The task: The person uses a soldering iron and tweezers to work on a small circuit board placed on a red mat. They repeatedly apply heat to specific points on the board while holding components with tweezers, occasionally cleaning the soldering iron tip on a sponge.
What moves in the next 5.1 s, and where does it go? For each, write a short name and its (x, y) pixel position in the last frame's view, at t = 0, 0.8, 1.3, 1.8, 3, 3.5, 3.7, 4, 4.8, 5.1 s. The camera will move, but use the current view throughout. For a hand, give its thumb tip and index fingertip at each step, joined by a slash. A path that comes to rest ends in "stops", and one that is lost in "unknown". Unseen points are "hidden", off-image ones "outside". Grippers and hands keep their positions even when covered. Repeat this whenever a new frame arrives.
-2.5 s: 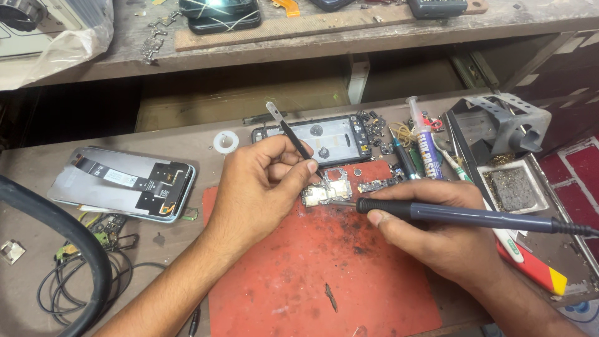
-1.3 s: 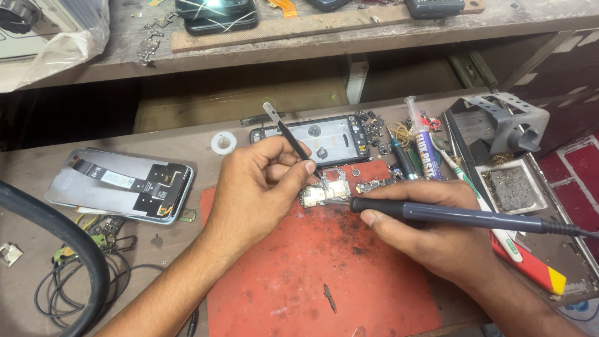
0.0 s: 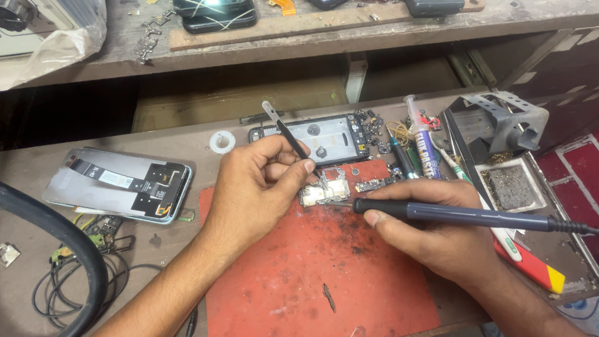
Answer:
blue-grey soldering iron: (443, 214) (443, 213) (445, 212) (452, 204) stops
right hand: (376, 219)/(370, 203) (374, 216)/(370, 198) (376, 215)/(370, 199) (385, 195)/(384, 178) (383, 195)/(382, 179) stops

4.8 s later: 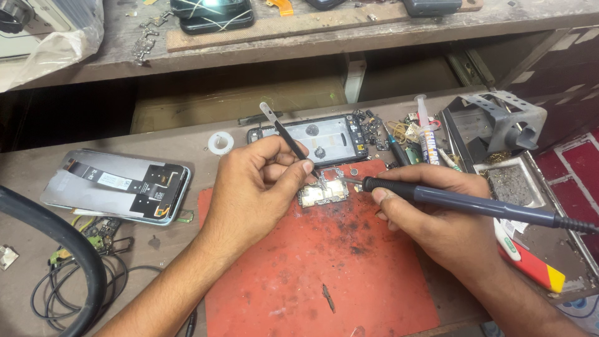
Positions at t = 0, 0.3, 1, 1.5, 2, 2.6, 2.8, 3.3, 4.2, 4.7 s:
blue-grey soldering iron: (448, 201) (448, 201) (450, 202) (450, 202) (449, 201) (447, 202) (447, 203) (448, 200) (439, 201) (435, 201)
right hand: (383, 194)/(381, 182) (383, 196)/(380, 183) (384, 197)/(381, 183) (383, 194)/(382, 181) (383, 194)/(380, 181) (380, 196)/(379, 183) (381, 196)/(380, 183) (382, 193)/(381, 180) (372, 197)/(371, 184) (370, 198)/(369, 184)

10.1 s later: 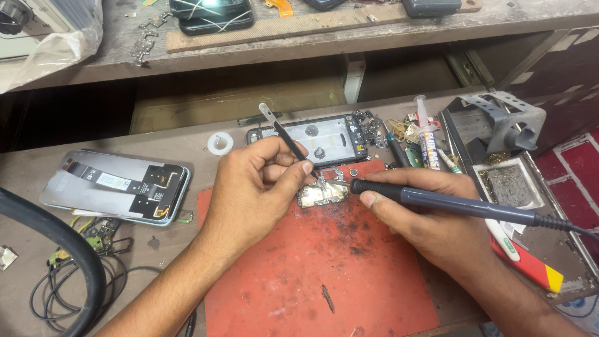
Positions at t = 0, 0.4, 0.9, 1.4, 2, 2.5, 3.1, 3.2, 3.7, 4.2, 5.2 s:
blue-grey soldering iron: (434, 201) (434, 201) (437, 200) (436, 200) (436, 201) (436, 201) (434, 200) (434, 200) (435, 200) (437, 200) (451, 195)
right hand: (369, 198)/(368, 184) (371, 199)/(369, 185) (371, 199)/(369, 184) (371, 199)/(369, 183) (371, 198)/(369, 183) (370, 197)/(370, 183) (371, 197)/(369, 181) (369, 198)/(369, 183) (371, 197)/(369, 183) (372, 197)/(371, 182) (383, 190)/(380, 179)

